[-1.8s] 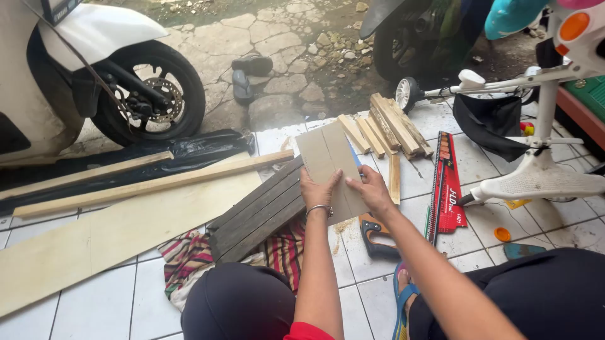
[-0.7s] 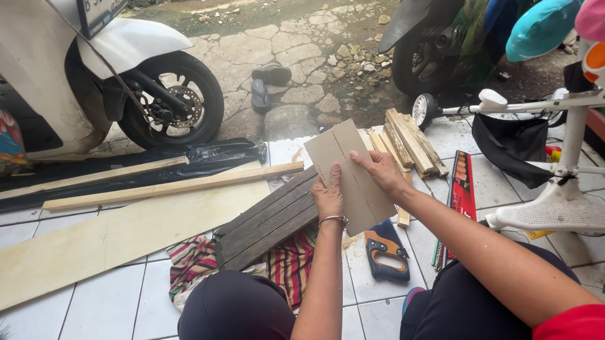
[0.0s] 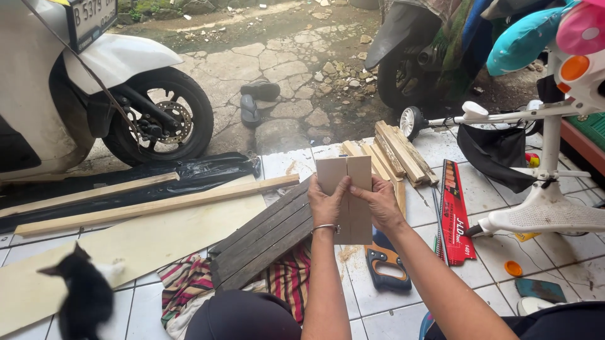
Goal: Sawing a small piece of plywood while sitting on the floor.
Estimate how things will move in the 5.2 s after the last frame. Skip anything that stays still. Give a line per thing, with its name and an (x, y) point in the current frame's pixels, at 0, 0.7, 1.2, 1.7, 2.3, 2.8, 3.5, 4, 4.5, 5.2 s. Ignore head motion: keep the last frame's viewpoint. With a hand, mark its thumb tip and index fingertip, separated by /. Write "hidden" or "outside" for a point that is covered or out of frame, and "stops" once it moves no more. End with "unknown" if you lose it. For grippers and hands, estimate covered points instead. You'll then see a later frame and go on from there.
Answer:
small plywood piece: (345, 199) (340, 201) (325, 201) (326, 224) (332, 226) (329, 230) (331, 226) (328, 209) (323, 203) (329, 205)
dark slatted wooden stool: (265, 236) (269, 227) (267, 241) (259, 248) (254, 232) (259, 259) (255, 244) (257, 242) (257, 238) (256, 244)
left hand: (348, 178)/(332, 172) (292, 209)/(279, 224) (302, 234)/(296, 240) (282, 245)/(276, 260) (275, 248)/(265, 250) (279, 270)/(273, 275) (267, 258)/(261, 268) (273, 252)/(247, 270) (332, 234)/(319, 211) (329, 241)/(323, 214)
right hand: (351, 189)/(349, 178) (342, 198)/(351, 192) (325, 205)/(340, 197) (327, 228)/(340, 227) (331, 231)/(338, 229) (328, 235)/(338, 231) (333, 226)/(337, 224) (333, 208)/(336, 205) (332, 220)/(338, 211) (369, 286)/(382, 273)

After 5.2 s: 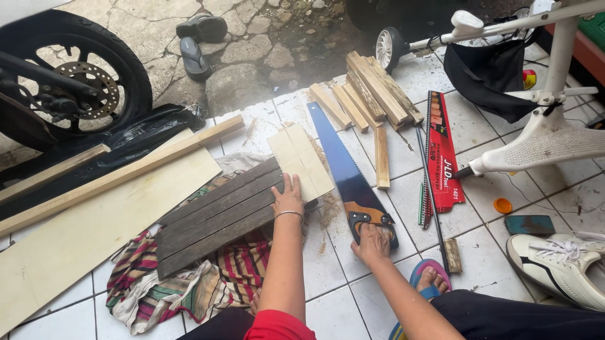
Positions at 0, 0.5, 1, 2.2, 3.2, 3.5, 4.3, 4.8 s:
hand saw with orange and black handle: (355, 189) (344, 170) (315, 177) (310, 180) (315, 176) (318, 173) (312, 168) (306, 154)
left hand: (305, 203)/(295, 174) (301, 202)/(288, 170) (303, 204)/(292, 169) (305, 204)/(290, 170) (302, 186)/(296, 160) (308, 207)/(292, 154) (295, 187)/(290, 155) (297, 186)/(292, 157)
right hand: (352, 243)/(364, 229) (350, 215)/(352, 210) (328, 215)/(333, 218) (319, 224)/(326, 225) (321, 223)/(328, 219) (324, 219)/(330, 214) (320, 209)/(321, 207) (318, 195)/(318, 193)

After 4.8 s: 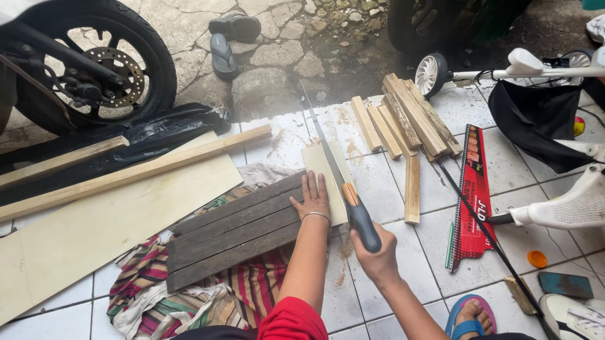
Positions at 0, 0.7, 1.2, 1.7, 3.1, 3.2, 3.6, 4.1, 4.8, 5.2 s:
small plywood piece: (329, 182) (327, 185) (336, 184) (327, 175) (314, 171) (316, 170) (320, 174) (321, 170) stops
hand saw with orange and black handle: (345, 181) (335, 156) (344, 150) (338, 152) (339, 156) (339, 155) (345, 178) (347, 192) (337, 174) (335, 182)
left hand: (321, 206)/(319, 174) (319, 205)/(320, 175) (336, 207)/(330, 172) (339, 197)/(324, 176) (331, 201)/(320, 194) (332, 191)/(314, 179) (321, 181)/(309, 163) (326, 197)/(318, 182) (319, 201)/(314, 183) (319, 202)/(313, 184)
right hand: (354, 231)/(354, 228) (343, 193)/(346, 198) (347, 191)/(351, 195) (338, 197)/(343, 198) (341, 201)/(348, 200) (340, 198)/(347, 200) (351, 224)/(354, 225) (360, 241)/(361, 238) (349, 225)/(350, 221) (348, 230)/(349, 225)

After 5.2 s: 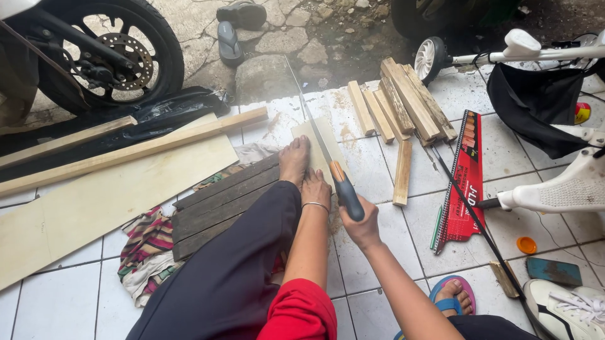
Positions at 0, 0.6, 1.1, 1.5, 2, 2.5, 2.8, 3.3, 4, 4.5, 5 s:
small plywood piece: (320, 156) (315, 155) (319, 158) (320, 154) (317, 150) (319, 156) (317, 157) (322, 166) (336, 190) stops
hand saw with orange and black handle: (332, 162) (343, 170) (341, 174) (338, 173) (333, 154) (337, 157) (337, 159) (346, 166) (364, 203) (363, 204) (369, 210)
left hand: (321, 186)/(316, 169) (316, 186)/(313, 169) (320, 182)/(318, 166) (321, 181)/(319, 166) (325, 182)/(320, 167) (324, 177)/(316, 162) (325, 178)/(313, 159) (329, 191)/(317, 169) (336, 216)/(330, 192) (337, 217)/(332, 195) (351, 243)/(328, 195)
right hand: (342, 208)/(343, 203) (354, 215)/(358, 218) (351, 220)/(355, 223) (347, 221)/(347, 215) (348, 199)/(349, 196) (352, 206)/(354, 208) (352, 205)/(354, 207) (360, 215)/(364, 218) (382, 254)/(386, 257) (379, 255)/(382, 259) (388, 253)/(392, 256)

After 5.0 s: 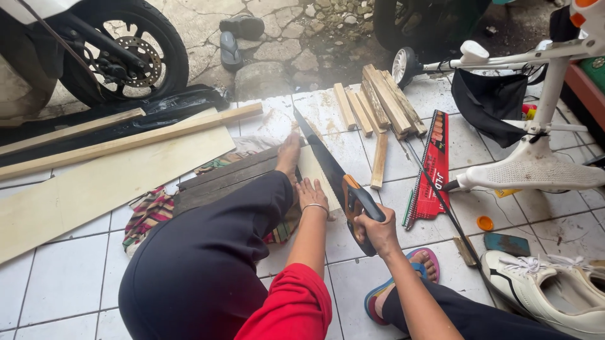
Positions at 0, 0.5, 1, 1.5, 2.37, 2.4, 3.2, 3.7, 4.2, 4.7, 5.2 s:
hand saw with orange and black handle: (342, 181) (333, 168) (325, 167) (324, 159) (332, 177) (330, 173) (341, 191) (337, 189) (341, 188) (334, 181) (344, 198)
left hand: (334, 222)/(314, 179) (322, 191)/(315, 176) (321, 194)/(316, 180) (321, 194)/(316, 179) (323, 193)/(317, 177) (323, 194)/(317, 177) (324, 192)/(317, 176) (322, 191)/(316, 175) (322, 189)/(318, 173) (324, 192)/(318, 174) (318, 189)/(315, 171)
right hand: (358, 218)/(361, 219) (342, 205)/(345, 208) (335, 208)/(335, 203) (335, 199)/(339, 199) (342, 218)/(341, 212) (340, 215)/(339, 211) (354, 232)/(351, 225) (349, 229)/(347, 221) (353, 229)/(354, 227) (346, 222)/(346, 219) (354, 236)/(355, 234)

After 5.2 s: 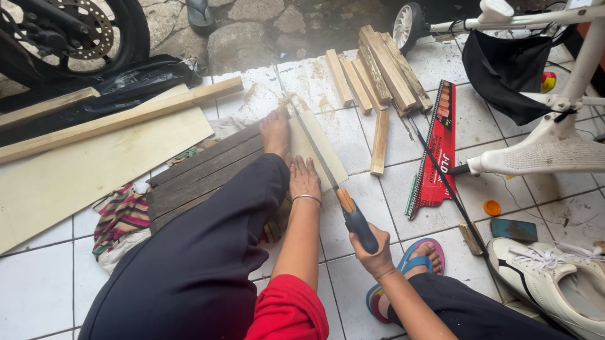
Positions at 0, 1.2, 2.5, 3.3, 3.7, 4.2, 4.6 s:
small plywood piece: (316, 151) (310, 149) (314, 153) (305, 161) (307, 153) (302, 139) (309, 165)
dark slatted wooden stool: (216, 173) (216, 173) (216, 173) (216, 173) (221, 175) (216, 174) (221, 197)
hand saw with orange and black handle: (339, 190) (322, 155) (326, 157) (315, 154) (318, 144) (309, 126) (320, 154)
left hand: (309, 176)/(305, 156) (315, 177)/(306, 157) (313, 175)/(309, 157) (305, 173)/(300, 159) (302, 146)/(264, 118) (307, 151)/(270, 116) (314, 179)/(280, 135)
right hand: (352, 232)/(353, 230) (338, 201)/(339, 199) (341, 201)/(340, 198) (325, 194)/(327, 193) (326, 189)/(331, 195) (318, 168)/(322, 172) (326, 200)/(331, 204)

